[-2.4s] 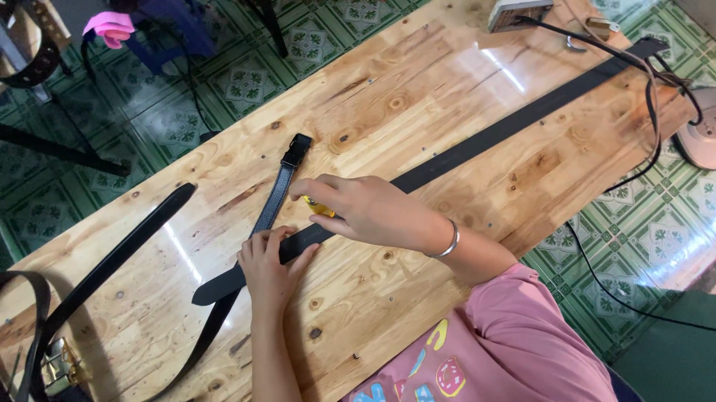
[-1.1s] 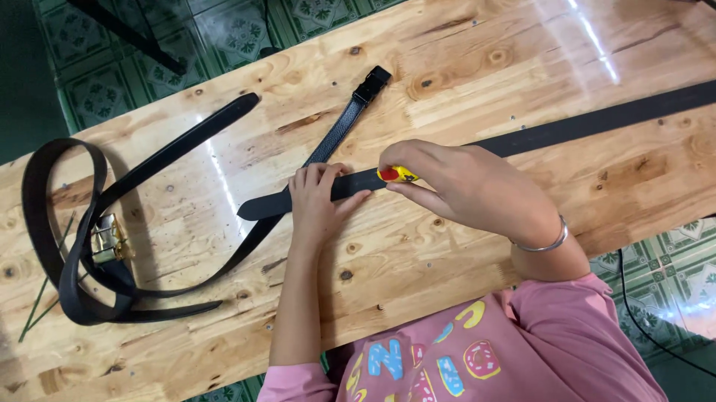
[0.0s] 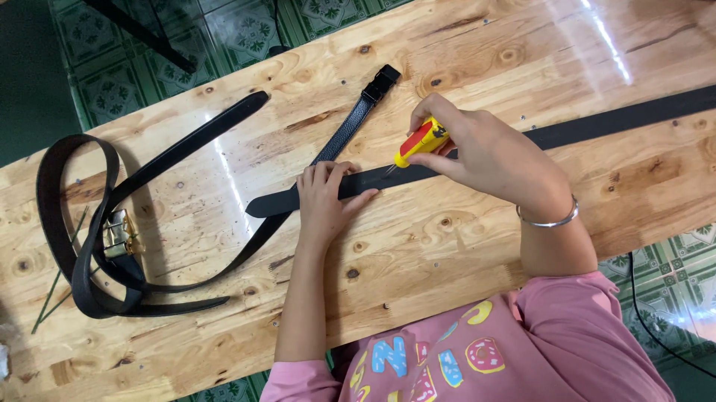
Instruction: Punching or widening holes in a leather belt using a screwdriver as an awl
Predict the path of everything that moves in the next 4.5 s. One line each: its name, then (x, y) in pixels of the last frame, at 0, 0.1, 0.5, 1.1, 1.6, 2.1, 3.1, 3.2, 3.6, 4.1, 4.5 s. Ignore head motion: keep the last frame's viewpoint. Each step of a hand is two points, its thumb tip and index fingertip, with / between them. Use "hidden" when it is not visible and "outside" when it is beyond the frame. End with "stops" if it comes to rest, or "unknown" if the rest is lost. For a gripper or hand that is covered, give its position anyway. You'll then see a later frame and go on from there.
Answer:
yellow and red screwdriver: (418, 142) (419, 141) (433, 140) (402, 161) (392, 161) (396, 164) (431, 175) (431, 173) (378, 211) (406, 142) (396, 159)
long black leather strap without buckle: (537, 138) (536, 138) (546, 135) (519, 142) (535, 141) (548, 138) (556, 138) (556, 137) (550, 138) (533, 140) (517, 142)
right hand: (417, 161)/(417, 124) (419, 159)/(418, 123) (426, 158)/(436, 127) (403, 176)/(400, 148) (394, 179)/(391, 146) (393, 180)/(388, 147) (438, 188)/(417, 156) (435, 188)/(415, 154) (389, 222)/(365, 201) (406, 161)/(398, 120) (396, 175)/(384, 139)

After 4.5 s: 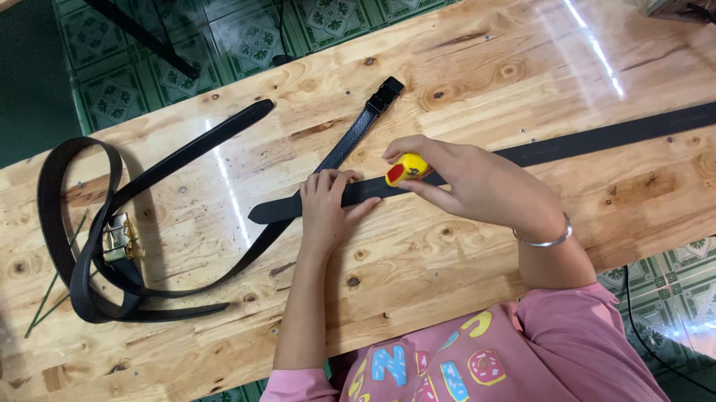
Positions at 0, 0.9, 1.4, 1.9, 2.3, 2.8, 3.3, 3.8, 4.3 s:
yellow and red screwdriver: (404, 170) (438, 174) (420, 181) (310, 194) (304, 192) (395, 177) (448, 153) (447, 169) (369, 188)
long black leather strap without buckle: (520, 155) (542, 149) (523, 154) (507, 157) (507, 153) (512, 160) (502, 160) (511, 161) (548, 156)
left hand: (380, 202)/(356, 179) (378, 200)/(358, 178) (378, 200)/(357, 179) (365, 208)/(344, 184) (365, 209)/(344, 186) (376, 205)/(355, 180) (377, 203)/(356, 179) (378, 203)/(356, 181) (369, 208)/(354, 184)
right hand: (404, 185)/(393, 150) (445, 188)/(434, 166) (418, 201)/(408, 170) (313, 218)/(301, 181) (303, 216)/(290, 179) (371, 194)/(372, 172) (439, 152)/(450, 136) (424, 170)/(438, 156) (360, 202)/(365, 178)

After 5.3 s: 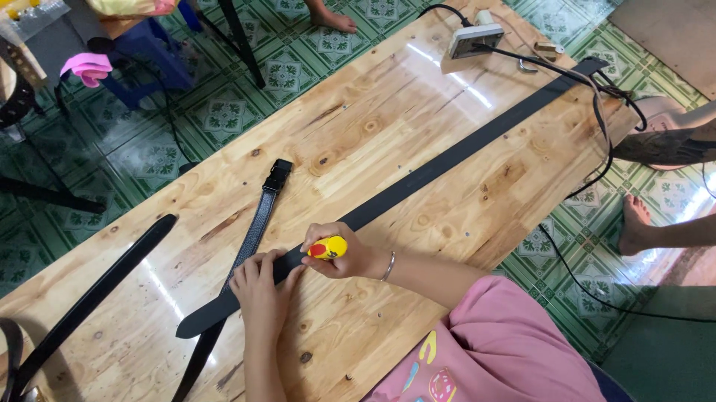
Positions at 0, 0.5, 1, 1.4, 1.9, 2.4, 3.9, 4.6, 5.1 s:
yellow and red screwdriver: (326, 248) (314, 281) (291, 339) (299, 330) (297, 334) (316, 277) (322, 316) (273, 217) (285, 233)
long black leather strap without buckle: (425, 175) (418, 179) (418, 180) (419, 179) (409, 184) (395, 190) (411, 181) (392, 177) (381, 180)
left hand: (301, 268)/(278, 252) (301, 272)/(281, 253) (293, 274)/(282, 251) (291, 270)/(281, 250) (300, 271)/(280, 252) (299, 271)/(276, 257) (302, 271)/(271, 247) (270, 257)/(251, 243) (270, 257)/(251, 241)
right hand: (304, 263)/(306, 245) (291, 291)/(295, 273) (293, 339)/(275, 320) (287, 318)/(272, 314) (307, 319)/(281, 314) (289, 276)/(284, 269) (296, 323)/(300, 315) (259, 241)/(262, 218) (297, 242)/(280, 229)

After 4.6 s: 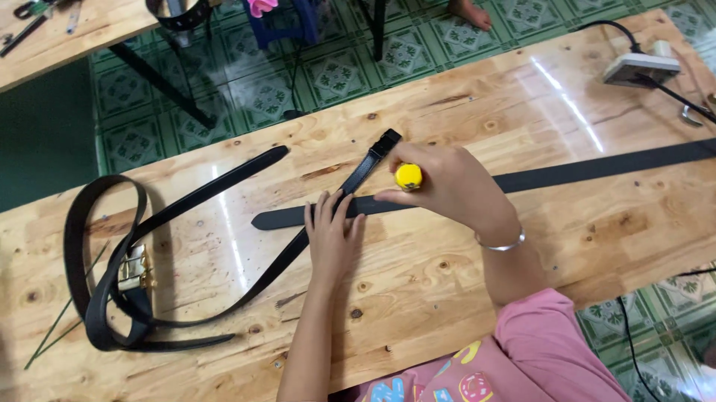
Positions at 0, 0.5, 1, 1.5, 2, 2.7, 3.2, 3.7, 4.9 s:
yellow and red screwdriver: (408, 176) (402, 196) (398, 191) (407, 177) (425, 178) (408, 182) (365, 176) (295, 200) (437, 179)
long black leather strap without buckle: (509, 182) (495, 181) (496, 181) (519, 177) (526, 173) (513, 177) (489, 184) (487, 186) (493, 178)
right hand: (387, 193)/(399, 173) (411, 208)/(399, 191) (403, 203)/(392, 174) (404, 190)/(400, 167) (424, 190)/(415, 168) (410, 193)/(397, 172) (357, 199)/(350, 166) (292, 222)/(298, 199) (426, 178)/(432, 169)

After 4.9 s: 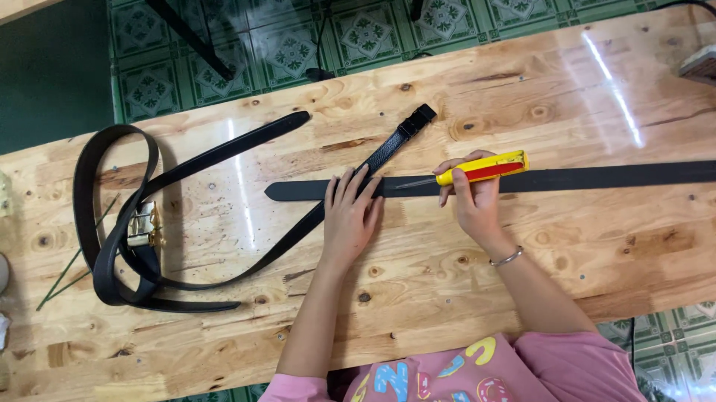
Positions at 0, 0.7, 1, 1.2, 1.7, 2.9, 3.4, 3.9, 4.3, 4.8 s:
yellow and red screwdriver: (470, 172) (466, 194) (467, 188) (449, 195) (354, 241) (411, 218) (495, 157) (549, 155) (531, 144) (528, 138)
long black leather strap without buckle: (535, 179) (520, 180) (526, 180) (533, 181) (524, 184) (538, 192) (535, 192) (557, 199) (547, 189) (547, 189)
left hand: (381, 199)/(381, 177) (381, 197)/(376, 174) (382, 197)/(376, 174) (383, 200)/(377, 175) (385, 216)/(376, 175) (375, 207)/(373, 181) (385, 209)/(369, 182) (387, 204)/(361, 177) (419, 144)/(401, 123) (437, 161)/(429, 142)
right hand: (458, 169)/(466, 161) (440, 192)/(457, 184) (443, 185)/(457, 178) (415, 196)/(428, 190) (365, 237)/(348, 217) (393, 222)/(391, 200) (511, 153)/(482, 149) (570, 146)/(553, 134) (521, 132)/(536, 123) (537, 127)/(518, 131)

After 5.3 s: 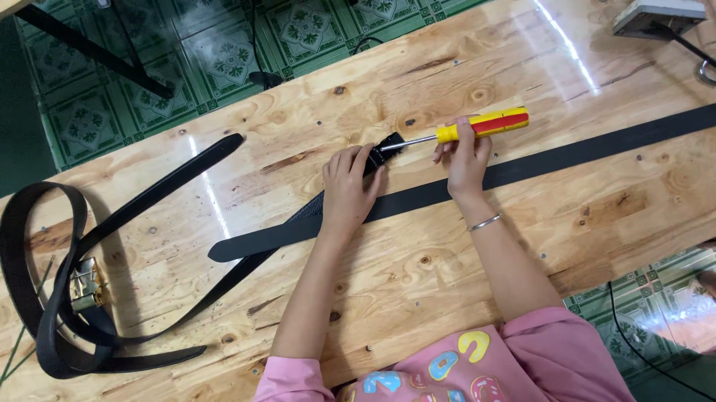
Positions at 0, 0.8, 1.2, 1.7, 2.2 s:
yellow and red screwdriver: (461, 131) (463, 130) (458, 141) (471, 146) (476, 142)
left hand: (381, 169)/(371, 146) (390, 175)/(381, 153) (388, 180)/(383, 152) (390, 175)/(387, 159) (391, 175)/(382, 167)
right hand: (461, 119)/(448, 128) (451, 117)/(447, 130) (445, 128)/(437, 141) (475, 123)/(457, 137) (488, 118)/(468, 134)

